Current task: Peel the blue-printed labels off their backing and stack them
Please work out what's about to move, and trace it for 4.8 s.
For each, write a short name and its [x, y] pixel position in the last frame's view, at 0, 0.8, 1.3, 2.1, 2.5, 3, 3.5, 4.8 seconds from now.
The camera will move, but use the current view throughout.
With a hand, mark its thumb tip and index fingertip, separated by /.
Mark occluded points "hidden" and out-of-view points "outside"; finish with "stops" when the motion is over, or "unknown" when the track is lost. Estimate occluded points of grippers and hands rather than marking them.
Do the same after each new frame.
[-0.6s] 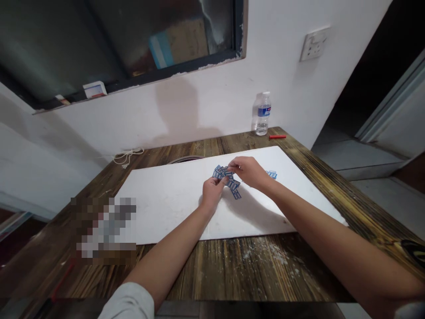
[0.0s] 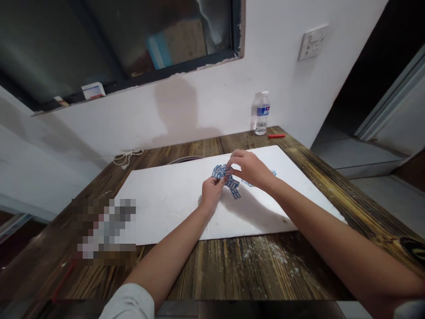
blue-printed label: hidden [229, 172] [242, 186] hidden hidden hidden hidden hidden
blue-printed label: hidden hidden hidden hidden hidden [230, 167] [229, 168] [247, 185]
left hand: [227, 177]/[225, 183] [227, 177]/[226, 182] [218, 173]/[217, 179] [226, 176]/[224, 182] [229, 178]/[225, 183] [228, 178]/[227, 183] [228, 177]/[226, 182] [218, 172]/[217, 179]
right hand: [228, 170]/[228, 169] [230, 166]/[231, 168] [239, 181]/[242, 180] [229, 163]/[231, 165] [228, 168]/[229, 170] [229, 162]/[231, 165] [228, 163]/[229, 166] [246, 181]/[243, 180]

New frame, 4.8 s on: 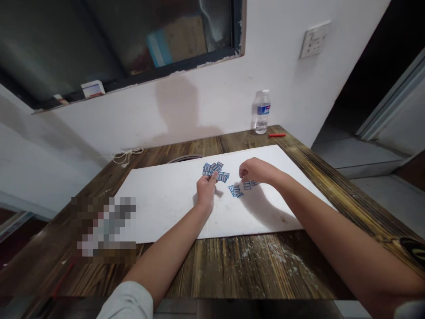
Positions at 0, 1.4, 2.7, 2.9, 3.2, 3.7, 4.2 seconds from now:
fanned bunch of blue-printed labels: [214, 171] [220, 172] [226, 175] stops
left hand: [217, 172]/[216, 178] [223, 174]/[222, 180] [231, 180]/[230, 183] [228, 179]/[228, 182] stops
right hand: [245, 181]/[242, 179] [227, 164]/[229, 168] [224, 173]/[225, 174] [226, 171]/[225, 172] [228, 169]/[226, 167] [226, 171]/[229, 172] [226, 167]/[231, 168]

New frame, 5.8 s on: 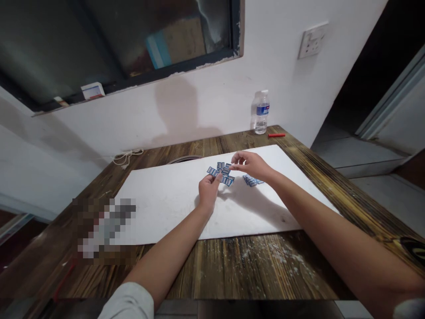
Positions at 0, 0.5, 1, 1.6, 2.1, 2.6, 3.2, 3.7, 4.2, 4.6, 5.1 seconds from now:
blue-printed label: [228, 167] [237, 177] [236, 194] [236, 194] hidden hidden hidden hidden hidden hidden hidden
blue-printed label: hidden hidden [226, 172] [232, 163] [239, 194] [239, 194] [239, 194] [239, 194] hidden hidden hidden
blue-printed label: hidden hidden hidden hidden hidden [228, 169] [230, 170] [229, 171] [245, 184] hidden hidden
left hand: [221, 174]/[221, 180] [219, 173]/[219, 178] [222, 174]/[222, 180] [222, 175]/[222, 181] [224, 176]/[224, 182] [226, 177]/[226, 180] [226, 177]/[225, 178] [226, 176]/[225, 179] [225, 176]/[223, 177] [226, 177]/[224, 178] [230, 179]/[229, 181]
right hand: [228, 166]/[233, 165] [236, 172]/[239, 174] [227, 166]/[232, 170] [234, 159]/[237, 163] [229, 165]/[232, 167] [230, 167]/[233, 169] [232, 168]/[234, 170] [231, 169]/[234, 171] [245, 181]/[248, 183] [236, 162]/[236, 166] [223, 171]/[224, 174]

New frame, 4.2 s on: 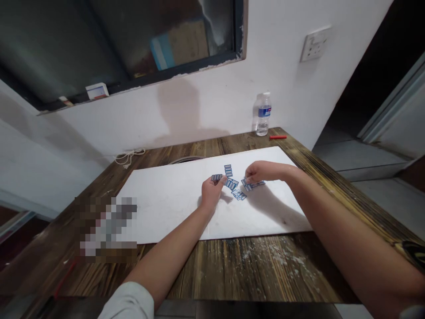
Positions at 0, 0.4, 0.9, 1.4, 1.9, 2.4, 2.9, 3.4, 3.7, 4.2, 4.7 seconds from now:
blue-printed label: [228, 170] [230, 171] [223, 169] [217, 166] [232, 171] hidden hidden hidden hidden hidden hidden
small stack of blue-printed labels: hidden [240, 193] [240, 193] [240, 193] [240, 193] [240, 193] [240, 193] [236, 185] [240, 182] stops
left hand: [226, 177]/[224, 178] [227, 177]/[226, 179] [231, 180]/[230, 182] [218, 173]/[218, 174] [228, 178]/[229, 180] [219, 173]/[219, 176] [227, 177]/[226, 179] [219, 174]/[219, 175] [222, 175]/[221, 176] [227, 177]/[228, 180] [230, 178]/[228, 182]
right hand: [246, 182]/[249, 184] [237, 163]/[237, 167] [224, 172]/[226, 175] [239, 184]/[243, 188] [231, 166]/[232, 169] [231, 181]/[233, 178] [230, 176]/[232, 177] [235, 194]/[237, 186] [230, 178]/[234, 176] [228, 175]/[228, 176] [225, 176]/[229, 177]

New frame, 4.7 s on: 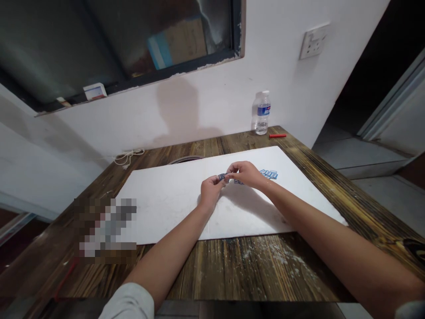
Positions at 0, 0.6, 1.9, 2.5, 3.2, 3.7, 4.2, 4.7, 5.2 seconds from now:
left hand: [230, 178]/[227, 181] [224, 181]/[224, 174] [216, 182]/[216, 174] stops
right hand: [225, 176]/[228, 177] [228, 172]/[230, 174] [241, 180]/[237, 180] [241, 177]/[242, 180] [246, 174]/[236, 176] [234, 199]/[227, 196] [237, 200]/[229, 196] [237, 206]/[243, 201] [238, 186]/[235, 180]

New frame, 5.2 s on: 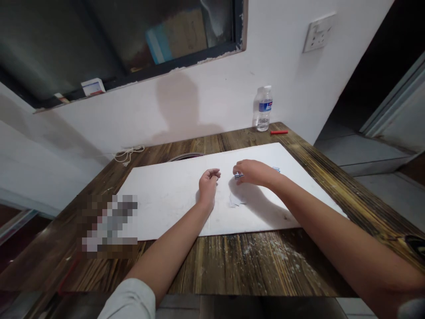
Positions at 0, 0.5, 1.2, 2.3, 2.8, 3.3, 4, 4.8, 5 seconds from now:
right hand: [238, 183]/[236, 177] [242, 180]/[238, 180] [241, 174]/[232, 177] [258, 182]/[250, 174] [253, 175]/[249, 174] [245, 177]/[236, 179] [239, 201]/[233, 195] [230, 189]/[224, 188] [243, 180]/[233, 176]

